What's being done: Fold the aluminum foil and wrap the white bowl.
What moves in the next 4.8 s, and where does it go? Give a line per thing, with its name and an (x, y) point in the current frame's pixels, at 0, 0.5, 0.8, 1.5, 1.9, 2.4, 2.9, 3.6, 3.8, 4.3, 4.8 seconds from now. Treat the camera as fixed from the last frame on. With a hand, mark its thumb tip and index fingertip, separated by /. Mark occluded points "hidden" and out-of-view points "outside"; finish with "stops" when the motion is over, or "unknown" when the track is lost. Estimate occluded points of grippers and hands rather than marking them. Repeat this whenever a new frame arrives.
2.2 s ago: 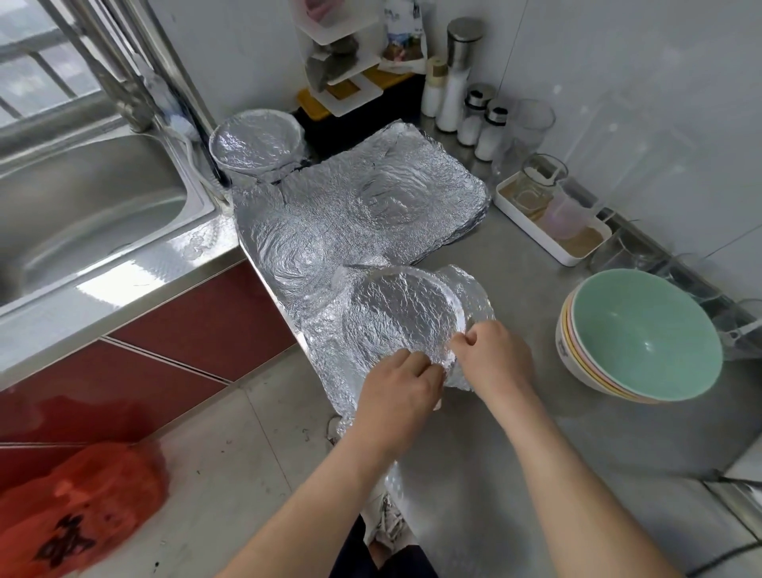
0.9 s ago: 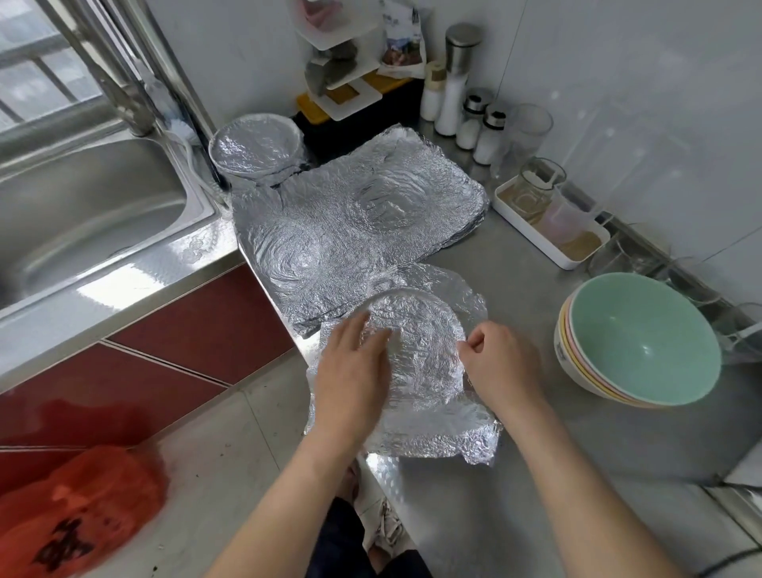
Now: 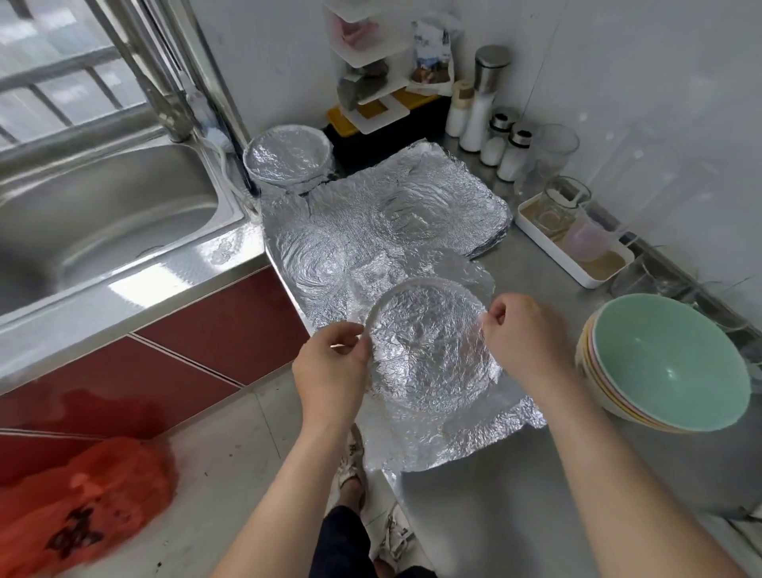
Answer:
foil-covered white bowl: (429, 349) (417, 346) (419, 344) (435, 366) (437, 375) (441, 373) (440, 377) (433, 368) (432, 368) (434, 370) (440, 374)
left hand: (367, 336)/(367, 331) (354, 332)/(355, 319) (365, 305)/(372, 302) (415, 292)/(413, 296) (398, 312)/(397, 303) (405, 309)/(404, 316) (419, 312)/(419, 309) (383, 335)/(386, 326) (395, 313)/(387, 330) (394, 320)/(391, 322) (410, 312)/(408, 314)
right hand: (487, 308)/(493, 321) (448, 285)/(453, 290) (451, 285)/(450, 290) (426, 293)/(425, 289) (403, 311)/(400, 305) (453, 304)/(454, 308) (432, 312)/(427, 307) (439, 309)/(434, 301) (439, 311)/(434, 301) (424, 305)/(422, 299) (440, 306)/(438, 305)

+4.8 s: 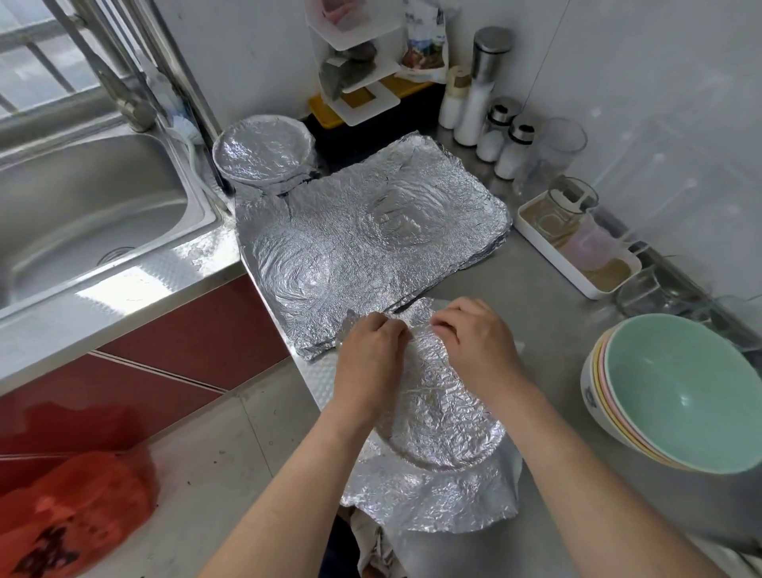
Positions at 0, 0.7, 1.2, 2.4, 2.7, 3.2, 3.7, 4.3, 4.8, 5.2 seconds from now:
foil-covered white bowl: (437, 404) (438, 411) (439, 413) (447, 419) (448, 421) (449, 420) (447, 411) (444, 417) (438, 407) (438, 397)
left hand: (403, 334)/(400, 335) (407, 343)/(404, 346) (405, 340)/(401, 344) (404, 355)/(399, 355) (408, 350)/(406, 356) (410, 347)/(405, 354) (405, 342)/(398, 341) (413, 345)/(410, 345) (394, 348)/(390, 352) (370, 359)/(369, 354)
right hand: (436, 327)/(434, 325) (415, 334)/(414, 335) (442, 337)/(438, 324) (437, 337)/(434, 327) (433, 343)/(430, 339) (434, 341)/(428, 340) (454, 332)/(448, 326) (424, 343)/(421, 339) (422, 333)/(413, 322) (498, 358)/(499, 367)

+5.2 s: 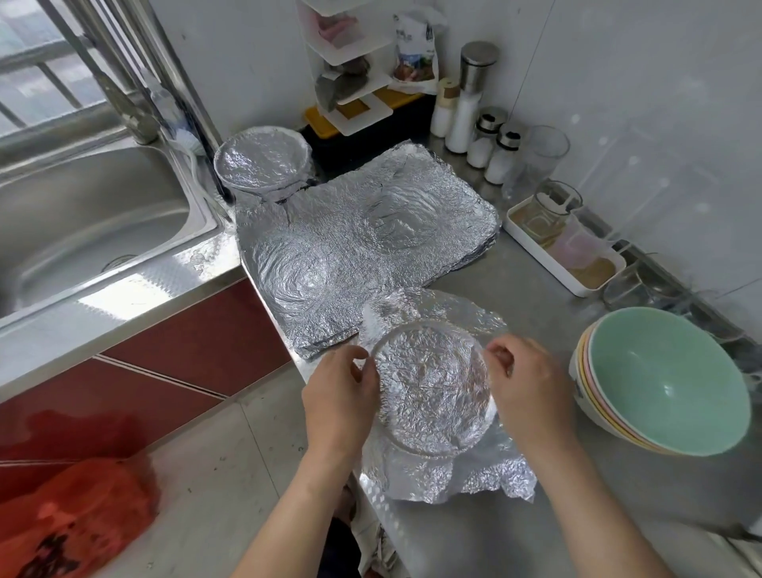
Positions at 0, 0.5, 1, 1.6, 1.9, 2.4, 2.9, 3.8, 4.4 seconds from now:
foil-covered white bowl: (431, 390) (432, 393) (434, 393) (435, 403) (439, 407) (445, 409) (449, 413) (466, 397) (456, 396)
left hand: (366, 355)/(365, 350) (367, 365)/(367, 372) (409, 316)/(410, 319) (408, 343)/(409, 322) (445, 332)/(432, 330) (435, 333)/(436, 337) (433, 338)/(431, 336) (419, 344)/(409, 323) (415, 338)/(427, 321)
right hand: (488, 352)/(489, 361) (499, 371)/(497, 375) (466, 322)/(459, 318) (488, 336)/(484, 324) (486, 356)/(487, 352) (488, 353)/(480, 347) (474, 346)/(462, 344) (529, 327)/(528, 304) (494, 342)/(490, 327)

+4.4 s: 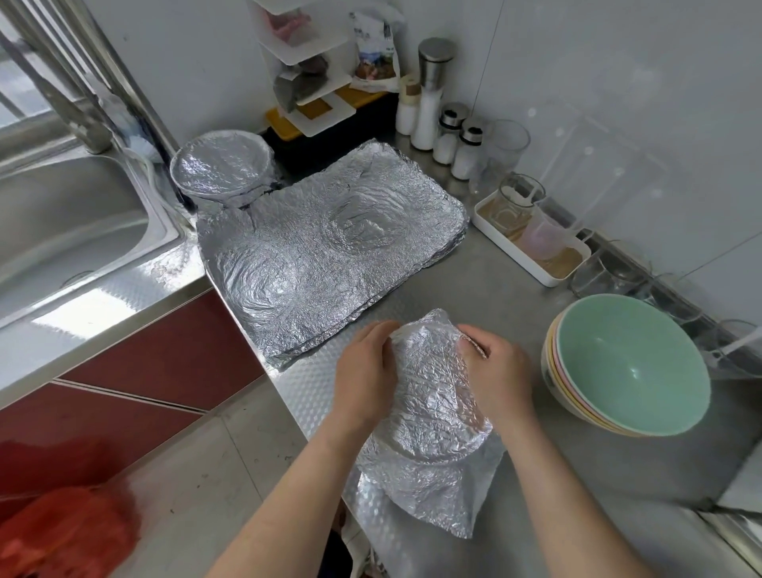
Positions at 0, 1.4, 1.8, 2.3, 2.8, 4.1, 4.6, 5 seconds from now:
foil-covered white bowl: (430, 394) (425, 400) (422, 403) (422, 405) (399, 404) stops
left hand: (386, 339)/(397, 321) (434, 333)/(436, 312) (427, 328)/(419, 330) (414, 323)/(405, 351) (342, 344)/(353, 364) (338, 352)/(329, 333) (351, 344)/(352, 320) (351, 339)/(360, 352)
right hand: (464, 337)/(460, 323) (438, 329)/(432, 320) (440, 332)/(435, 328) (436, 331)/(430, 330) (358, 329)/(356, 330) (394, 316)/(387, 309) (368, 329)/(359, 328) (362, 336)/(359, 333)

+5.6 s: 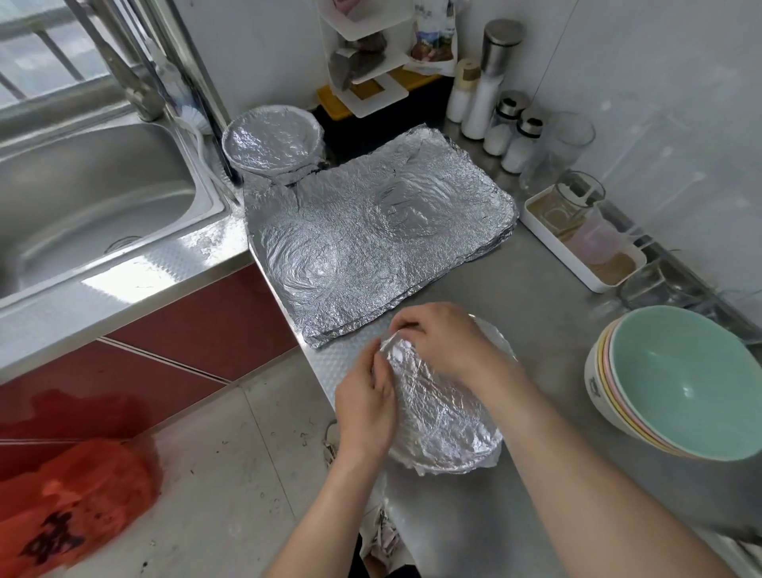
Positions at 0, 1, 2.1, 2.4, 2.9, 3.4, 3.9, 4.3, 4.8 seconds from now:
foil-covered white bowl: (443, 400) (434, 409) (431, 417) (432, 419) (431, 422) (435, 400) (435, 397) (438, 400) (449, 405)
left hand: (378, 349)/(392, 344) (410, 334)/(410, 329) (415, 337)/(420, 337) (417, 341)/(417, 319) (418, 334)/(407, 370) (373, 334)/(392, 353) (384, 337)/(395, 349) (369, 360)/(366, 347) (396, 347)/(404, 361)
right hand: (396, 327)/(388, 328) (453, 337)/(449, 329) (422, 336)/(420, 318) (419, 342)/(412, 329) (428, 339)/(423, 352) (409, 309)/(405, 315) (485, 349)/(472, 353) (443, 312)/(435, 291) (458, 325)/(450, 332)

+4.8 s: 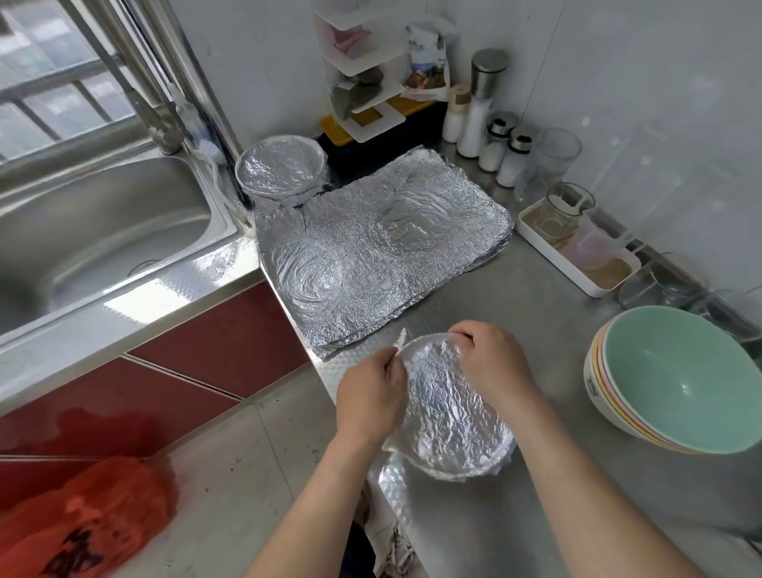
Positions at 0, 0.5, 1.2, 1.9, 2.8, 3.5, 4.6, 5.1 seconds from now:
foil-covered white bowl: (449, 406) (434, 407) (443, 398) (444, 395) (445, 395) (446, 394) (444, 380) (434, 372)
left hand: (397, 352)/(405, 365) (399, 352)/(397, 335) (395, 340)/(400, 340) (391, 343)/(395, 359) (409, 352)/(395, 322) (409, 351)/(395, 318) (353, 372)/(346, 365) (371, 345)/(377, 349)
right hand: (456, 330)/(449, 337) (397, 332)/(389, 335) (532, 396)/(540, 382) (509, 365)/(486, 388) (495, 334)/(476, 345) (491, 326)/(474, 329) (505, 350)/(499, 377) (497, 342)/(491, 332)

